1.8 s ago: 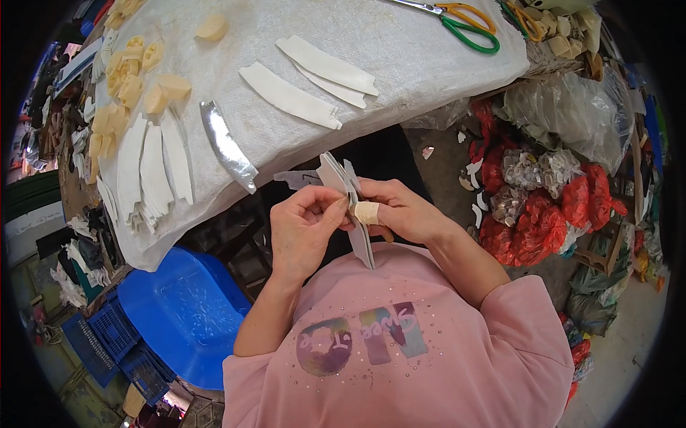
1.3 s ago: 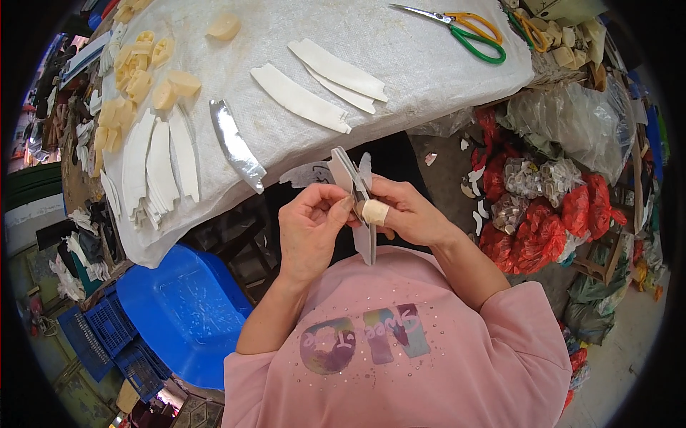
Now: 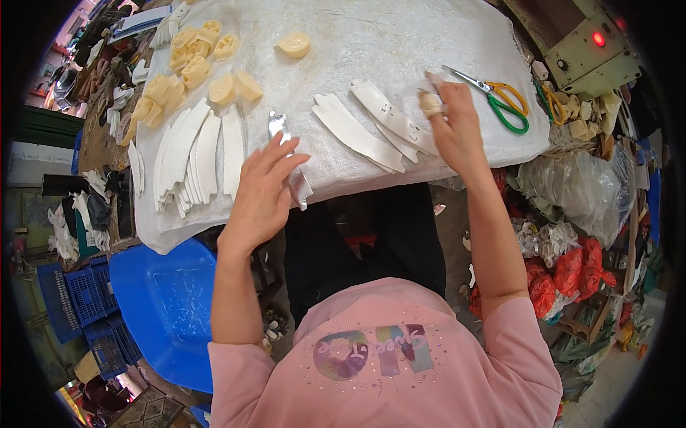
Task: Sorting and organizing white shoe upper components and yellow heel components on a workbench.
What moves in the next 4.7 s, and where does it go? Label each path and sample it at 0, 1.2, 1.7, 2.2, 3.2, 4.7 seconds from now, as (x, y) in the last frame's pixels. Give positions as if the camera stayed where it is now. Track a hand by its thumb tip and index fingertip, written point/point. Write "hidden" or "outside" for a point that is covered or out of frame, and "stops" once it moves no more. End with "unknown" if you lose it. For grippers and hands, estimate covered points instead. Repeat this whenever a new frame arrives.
silver-faced white shoe upper piece: (289, 163) (363, 230) (357, 135) stops
layered white curved shoe upper piece: (233, 152) (233, 152) (233, 152) (233, 152) (239, 147) (343, 213)
translucent backing film strip: hidden (367, 251) (405, 214) (420, 206) hidden hidden
left hand: (274, 186)/(302, 156) (343, 207)/(369, 206) (333, 105)/(322, 91) (408, 250)/(401, 242) (247, 146)/(228, 123) (331, 216)/(343, 192)
right hand: (422, 100)/(425, 80) (388, 233)/(364, 208) (421, 241)/(409, 230) (431, 207)/(433, 210) (398, 204)/(386, 197) (409, 248)/(409, 234)

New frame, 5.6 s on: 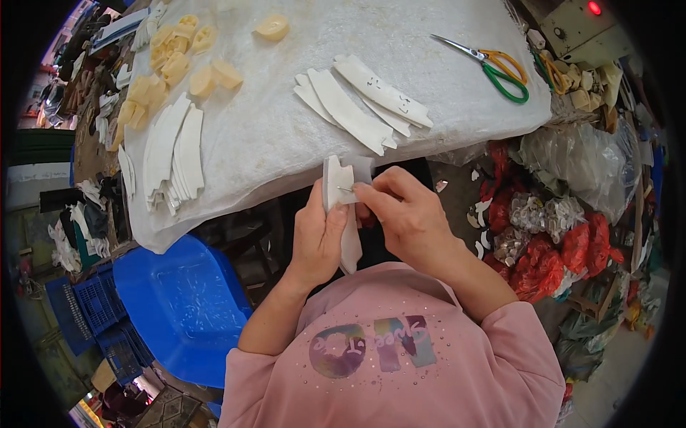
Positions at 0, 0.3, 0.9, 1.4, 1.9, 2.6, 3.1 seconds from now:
layered white curved shoe upper piece: (342, 212) (350, 211) (405, 204) (434, 235) (418, 222) (377, 203) (386, 200)
wooden-handled awl: (354, 193) (395, 210) (446, 232) (449, 204) (430, 186) (409, 202) (408, 205)
translucent backing film strips: (363, 169) (374, 167) (459, 173) (497, 178) hidden hidden hidden
left hand: (342, 196)/(350, 179) (339, 192)/(362, 177) (387, 219)/(399, 204) (423, 242)/(429, 236) (411, 230)/(419, 228) (372, 197)/(382, 171) (378, 200)/(383, 184)
right hand: (382, 210)/(360, 190) (375, 211)/(363, 192) (468, 195)/(474, 184) (484, 211)/(488, 192) (436, 200)/(431, 185) (379, 213)/(387, 189) (383, 214)/(389, 185)

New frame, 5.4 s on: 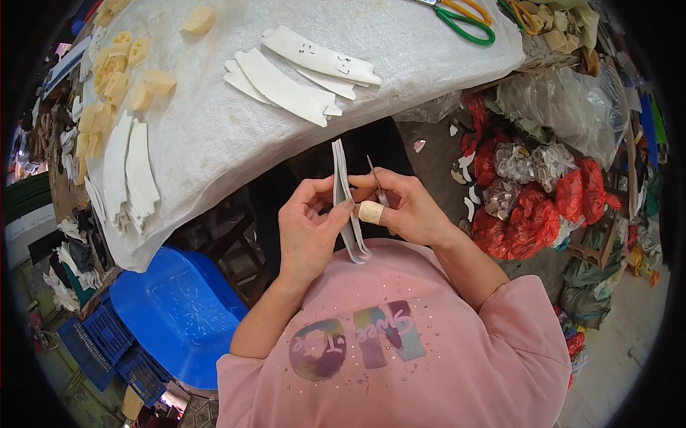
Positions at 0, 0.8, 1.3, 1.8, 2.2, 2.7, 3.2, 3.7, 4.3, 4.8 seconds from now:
layered white curved shoe upper piece: (346, 201) (351, 195) (361, 195) (362, 195) (360, 196) (360, 196) (357, 196) (357, 194) (312, 173) (282, 88)
white curved shoe upper piece with shiny face: hidden hidden hidden hidden hidden hidden hidden hidden (401, 156) (358, 16)
wooden-handled awl: (381, 193) (374, 189) (380, 184) (383, 187) hidden hidden hidden hidden hidden (339, 4)
left hand: (351, 203)/(340, 180) (342, 198)/(340, 174) (350, 202)/(351, 175) (351, 198)/(352, 173) (348, 197)/(351, 175) (351, 194)/(351, 174) (347, 196)/(350, 180) (346, 196)/(349, 180) (298, 161)/(301, 144) (279, 105)/(297, 90)
right hand: (357, 210)/(347, 188) (367, 207)/(359, 189) (363, 193)/(364, 187) (365, 193)/(361, 184) (360, 197)/(365, 192) (368, 197)/(363, 190) (366, 200)/(362, 191) (366, 202)/(367, 191) (423, 142)/(413, 142) (361, 21)/(364, 12)

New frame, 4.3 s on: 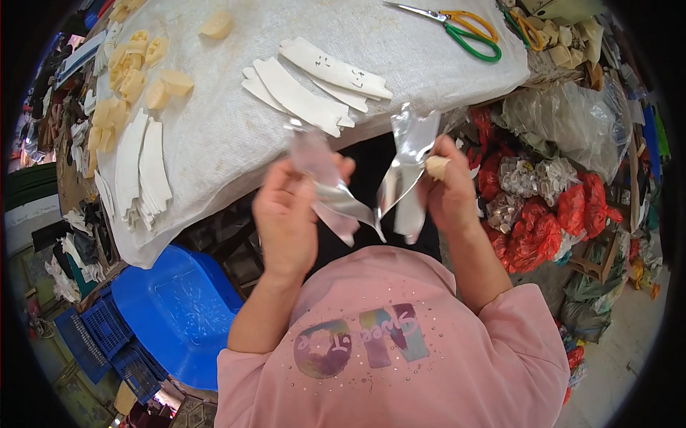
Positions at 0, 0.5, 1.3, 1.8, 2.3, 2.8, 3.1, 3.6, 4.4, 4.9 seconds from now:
layered white curved shoe upper piece: (325, 184) (298, 101) stops
white curved shoe upper piece with shiny face: (408, 171) (373, 34) (319, 67) (341, 65) stops
layered white curved shoe upper piece: (153, 166) (153, 166) (153, 166) (152, 151) (164, 148) (286, 174) (305, 187) (307, 197) (311, 211) (281, 185)
wooden-handled awl: hidden (356, 23) (367, 63) (350, 88) (328, 120) (304, 160) (315, 166) (312, 170) hidden hidden
left hand: (312, 172)/(316, 156) (294, 117)/(312, 104) (297, 125)/(316, 102) (160, 154)/(146, 143) (171, 161)/(152, 136) (292, 182)/(290, 156) (312, 187)/(315, 171) (309, 191)/(315, 178) (289, 180)/(322, 166) (272, 198)/(265, 165)
right hand: (430, 158)/(421, 159) (376, 40)/(379, 32) (344, 84)/(331, 55) (373, 69)/(360, 33) (401, 117)/(380, 72) (345, 180)/(310, 157) (344, 187)/(320, 164) (335, 194)/(317, 173) (339, 202)/(318, 187) (396, 210)/(377, 194)

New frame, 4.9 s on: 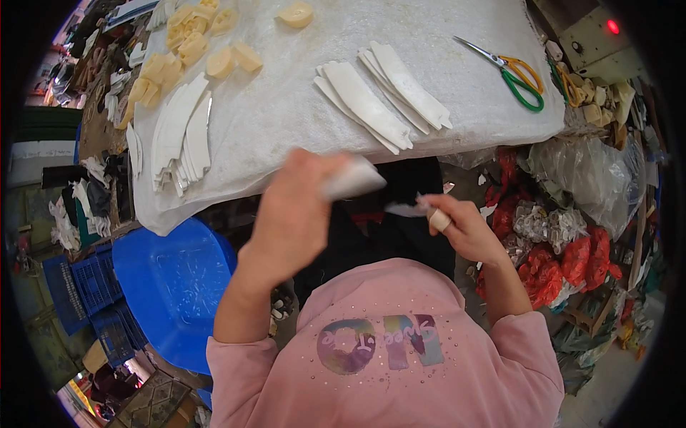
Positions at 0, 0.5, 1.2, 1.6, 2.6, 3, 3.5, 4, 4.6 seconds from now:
layered white curved shoe upper piece: (352, 179) (341, 191) (363, 212) (317, 206) (461, 236) (384, 194) (379, 205) (382, 220) (384, 222)
wooden-handled awl: hidden (409, 256) hidden hidden (474, 207) (439, 223) (409, 214) (416, 223) (415, 226)
translucent backing film strips: (405, 210) (392, 194) (386, 174) (367, 233) hidden hidden hidden hidden hidden
left hand: (337, 189)/(341, 157) (315, 180)/(333, 148) (362, 194)/(374, 178) (290, 161)/(321, 150) (450, 243)/(451, 238) (387, 197)/(395, 172) (377, 203)/(376, 173) (377, 216)/(378, 195) (380, 220)/(379, 198)
right hand: (430, 227)/(416, 209) (394, 218)/(394, 203) (383, 210)/(368, 187) (416, 281)/(384, 280) (507, 198)/(490, 177) (427, 188)/(428, 176) (375, 224)/(380, 190) (389, 229)/(386, 205) (389, 228)/(387, 213)

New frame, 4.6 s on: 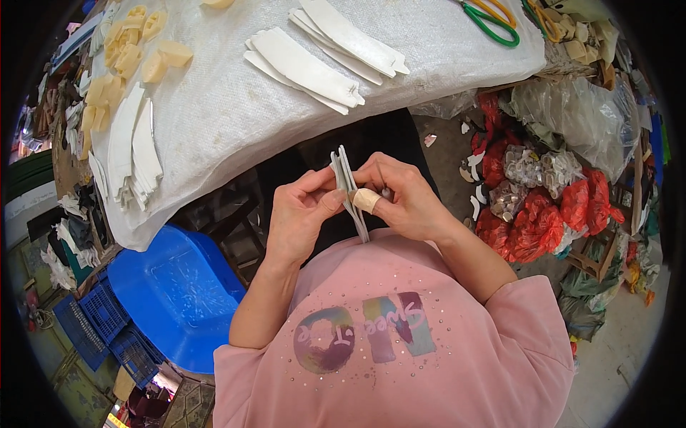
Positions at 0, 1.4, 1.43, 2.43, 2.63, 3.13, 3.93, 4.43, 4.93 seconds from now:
layered white curved shoe upper piece: (349, 194) (349, 197) (349, 197) (346, 194) (340, 194) (327, 196) (299, 63) (291, 65) (291, 65)
white curved shoe upper piece with shiny face: hidden hidden hidden hidden hidden (362, 173) (347, 29) stops
left hand: (344, 192)/(342, 167) (347, 195)/(343, 172) (347, 195)/(343, 171) (342, 191)/(333, 157) (339, 189)/(333, 159) (315, 182)/(311, 151) (344, 95)/(348, 55) (258, 122)/(251, 88) (108, 184)/(101, 172)
right hand: (355, 199)/(352, 183) (361, 202)/(354, 193) (361, 201)/(354, 192) (354, 199)/(347, 182) (354, 201)/(345, 183) (375, 184)/(362, 150) (341, 26)/(335, 8) (356, 21)/outside (423, 35)/(417, 15)

